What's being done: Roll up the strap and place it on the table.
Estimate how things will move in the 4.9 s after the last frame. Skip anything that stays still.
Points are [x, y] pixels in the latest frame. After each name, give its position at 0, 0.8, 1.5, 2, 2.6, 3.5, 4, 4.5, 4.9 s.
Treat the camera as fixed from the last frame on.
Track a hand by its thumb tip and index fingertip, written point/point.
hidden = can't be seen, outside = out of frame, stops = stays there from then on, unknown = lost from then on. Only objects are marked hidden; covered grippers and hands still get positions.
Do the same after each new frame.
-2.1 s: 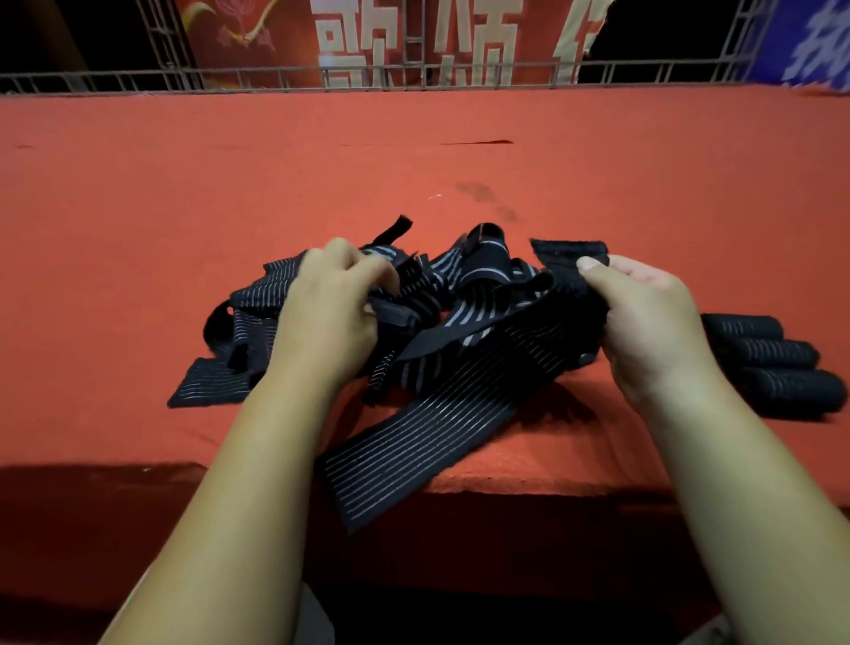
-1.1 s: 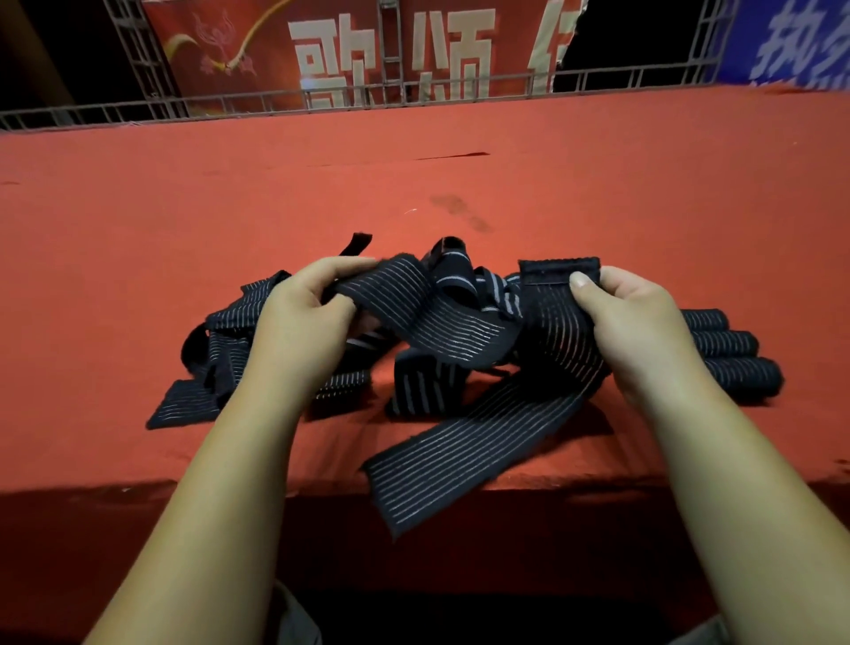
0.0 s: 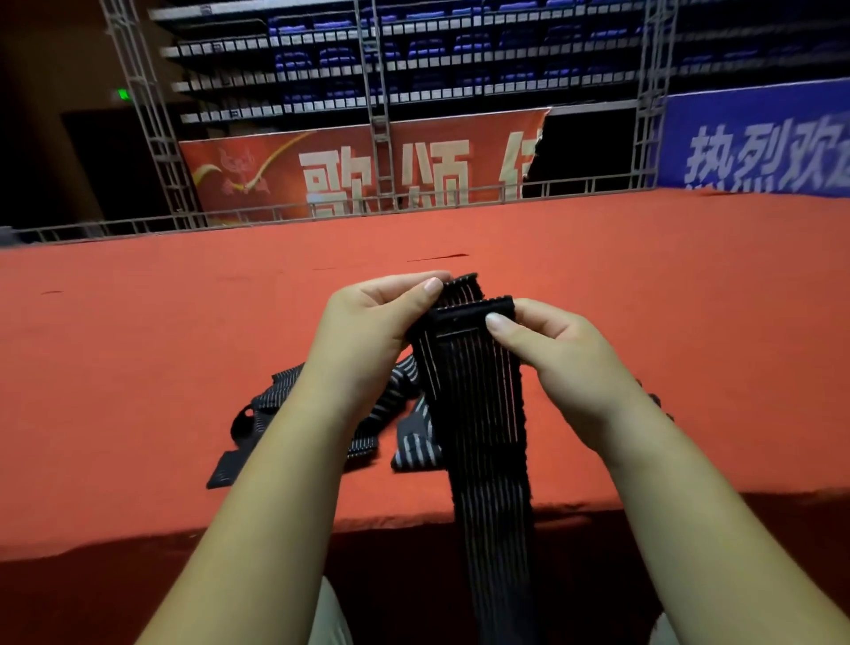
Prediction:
black pinstriped elastic strap: [483, 432] [471, 457] [458, 450] [458, 462] [460, 456] [454, 441] stops
black pinstriped elastic strap: [449, 293] [429, 320] [453, 323] hidden hidden hidden hidden hidden hidden
left hand: [435, 291]/[446, 283] [399, 306]/[407, 304] [419, 327]/[428, 324] [421, 335]/[436, 339] [422, 352]/[429, 333] [429, 357]/[438, 344] [437, 365]/[449, 366] [434, 368]/[442, 363] [434, 382]/[436, 362]
right hand: [495, 322]/[473, 318] [480, 352]/[461, 360] [489, 348]/[471, 352] [488, 354]/[470, 362] [489, 351]/[490, 345] [482, 362]/[467, 354] [478, 375]/[467, 367] [478, 372]/[463, 365] [471, 370]/[465, 370]

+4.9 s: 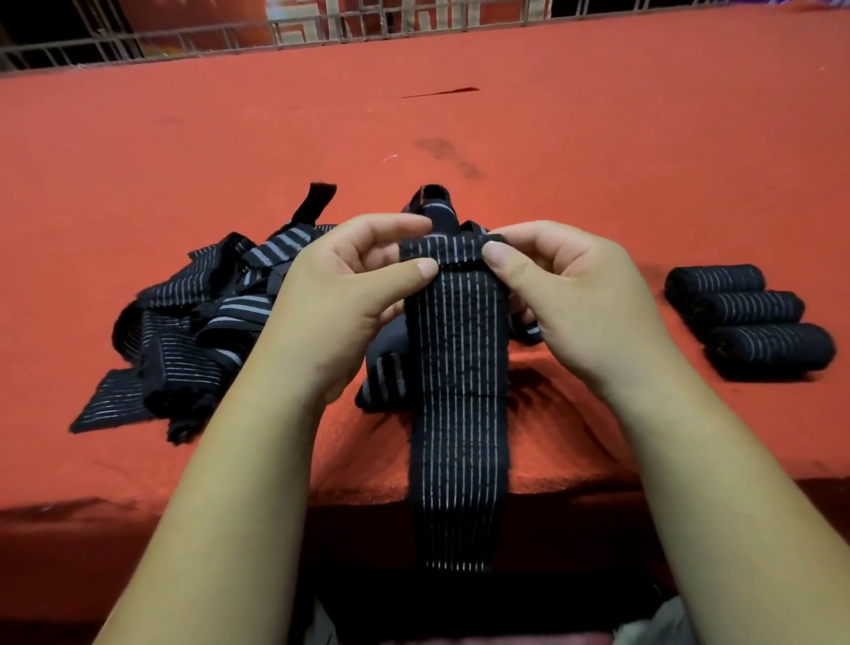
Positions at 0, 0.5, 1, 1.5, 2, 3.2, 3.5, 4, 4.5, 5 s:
left hand: [427, 272]/[430, 233] [420, 283]/[422, 251] [418, 271]/[423, 258] [417, 268]/[428, 270] [416, 269]/[417, 257] [434, 275]/[421, 265] [433, 285]/[423, 276] [428, 285]/[432, 269] [416, 260]/[424, 269] [417, 268]/[423, 253]
right hand: [497, 250]/[485, 251] [473, 261]/[461, 239] [472, 277]/[467, 246] [473, 271]/[474, 249] [488, 264]/[478, 253] [489, 262]/[478, 270] [486, 271]/[481, 259] [479, 285]/[482, 257] [490, 280]/[483, 253] [497, 258]/[476, 246]

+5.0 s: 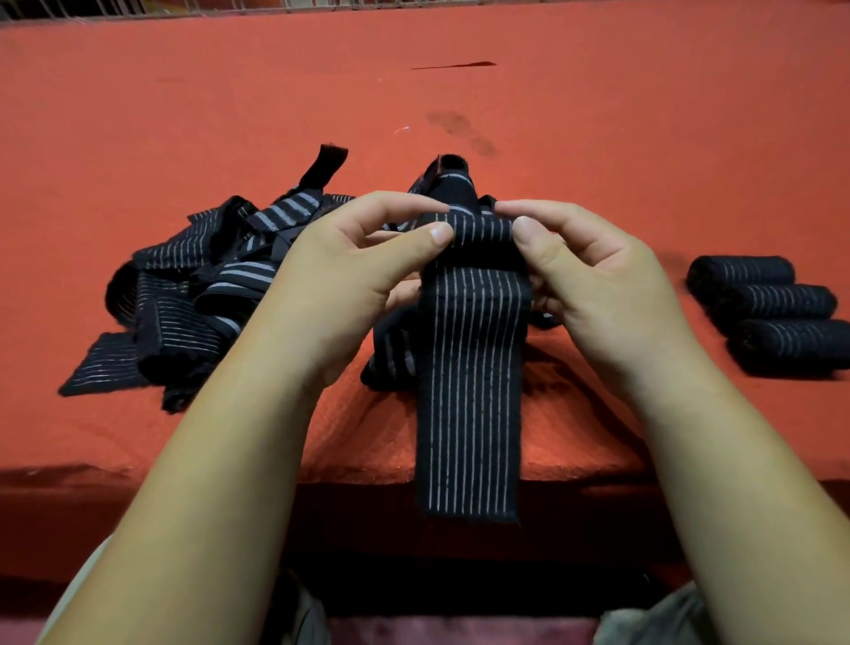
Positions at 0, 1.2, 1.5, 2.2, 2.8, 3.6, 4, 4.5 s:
black pinstriped elastic strap: [471, 343] [483, 294] [480, 289] [481, 275] [480, 273] [483, 263] [481, 257] [492, 250]
left hand: [437, 237]/[444, 222] [454, 246]/[452, 208] [451, 239]/[459, 214] [449, 247]/[452, 213] [449, 258]/[462, 209] [449, 247]/[452, 206] [448, 221]/[456, 201] [451, 227]/[460, 200]
right hand: [523, 231]/[501, 217] [526, 245]/[526, 200] [520, 263]/[524, 196] [524, 239]/[514, 217] [513, 261]/[525, 208] [526, 234]/[523, 203] [525, 254]/[528, 203] [538, 234]/[535, 193]

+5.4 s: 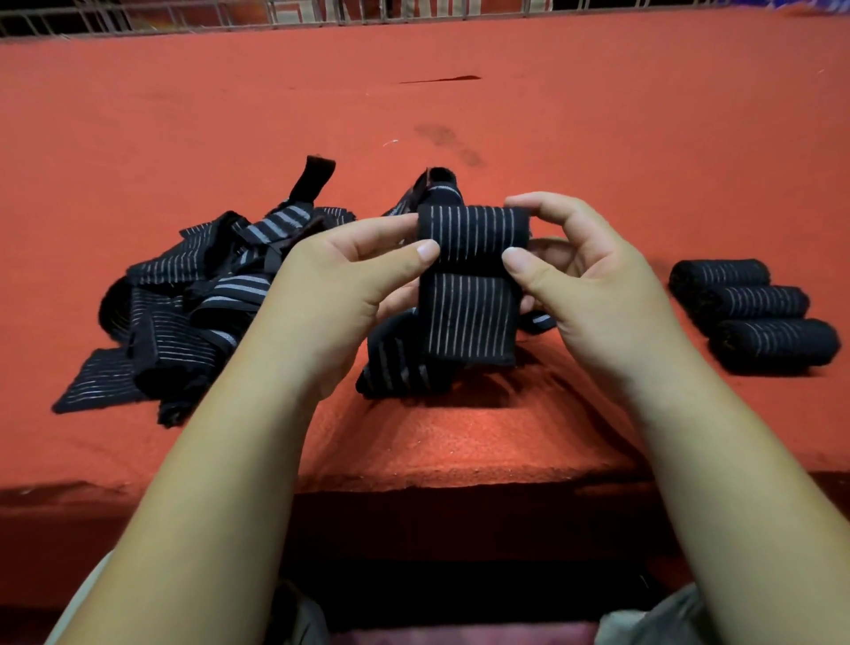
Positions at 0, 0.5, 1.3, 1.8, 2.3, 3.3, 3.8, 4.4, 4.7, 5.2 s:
black pinstriped elastic strap: [471, 266] [476, 257] [469, 253] [474, 255] [473, 241] [634, 256] [805, 252] outside outside [837, 391]
left hand: [425, 253]/[435, 227] [428, 271]/[434, 223] [430, 274]/[426, 235] [435, 280]/[428, 226] [434, 274]/[433, 225] [563, 286]/[559, 252] [705, 277]/[692, 249] [775, 370]/[760, 341] [771, 395]/[751, 365] [763, 393]/[738, 366]
right hand: [513, 258]/[511, 210] [511, 251]/[508, 207] [519, 251]/[501, 232] [515, 266]/[503, 232] [512, 266]/[516, 211] [642, 262]/[634, 237] [797, 254]/[794, 221] outside outside/[847, 360] [839, 380]/[839, 366]

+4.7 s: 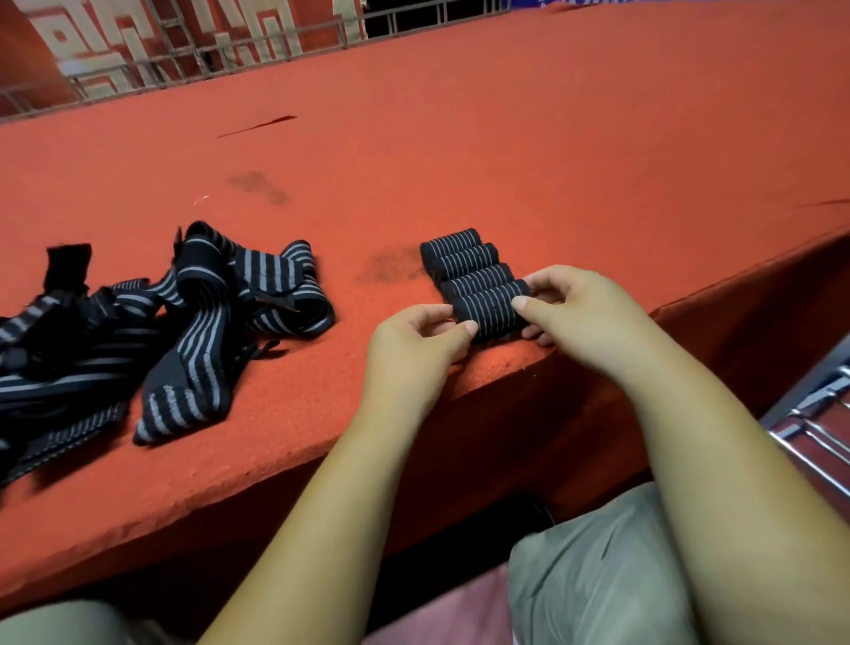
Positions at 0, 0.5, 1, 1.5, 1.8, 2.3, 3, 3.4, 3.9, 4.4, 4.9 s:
black pinstriped elastic strap: [491, 310] [488, 312] [468, 322] stops
black pinstriped strap with frilled edges: outside outside outside outside outside outside [22, 469] [25, 481] [85, 458] [167, 406] [209, 441]
left hand: [470, 328]/[458, 310] [470, 328]/[454, 314] [358, 335]/[358, 322] [97, 380]/[98, 371] outside outside outside outside outside outside outside/[15, 392]
right hand: [517, 297]/[514, 286] [513, 302]/[514, 292] [457, 258]/[445, 264] [232, 298]/[217, 299] [108, 341]/[91, 347] [78, 446]/[72, 418] outside outside outside [71, 429]/[17, 423] [6, 417]/[21, 404]

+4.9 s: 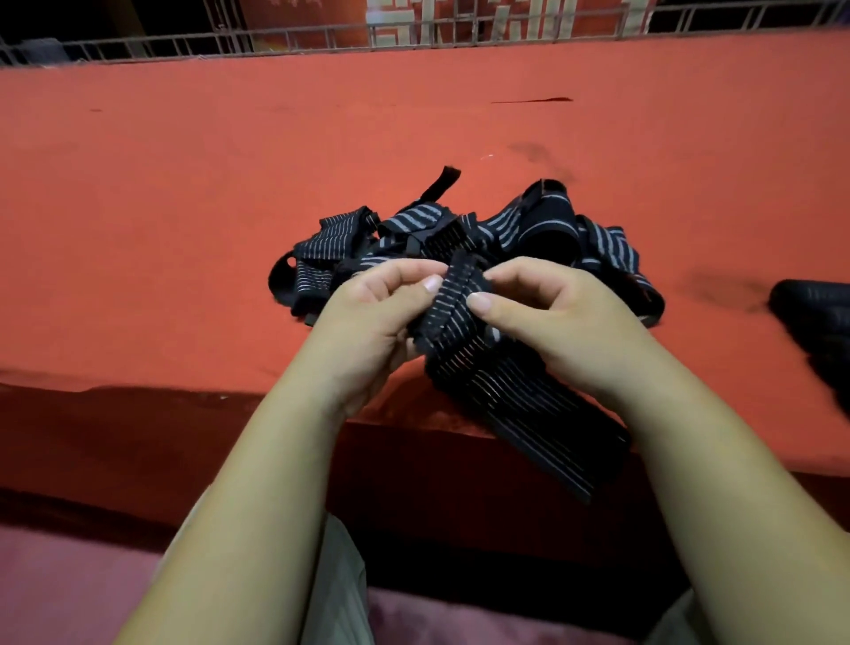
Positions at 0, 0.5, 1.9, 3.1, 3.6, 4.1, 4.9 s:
black pinstriped strap with frilled edges: [498, 379] [506, 382] [474, 362] [531, 315] [657, 322] [652, 298] [657, 388]
black pinstriped strap with frilled edges: [319, 255] [319, 255] [332, 243] [431, 10] hidden hidden hidden
left hand: [433, 287]/[447, 278] [444, 308]/[463, 289] [321, 254]/[327, 237] outside unknown
right hand: [473, 299]/[470, 292] [490, 284]/[478, 290] [444, 241]/[439, 253] [623, 105]/[597, 111] unknown

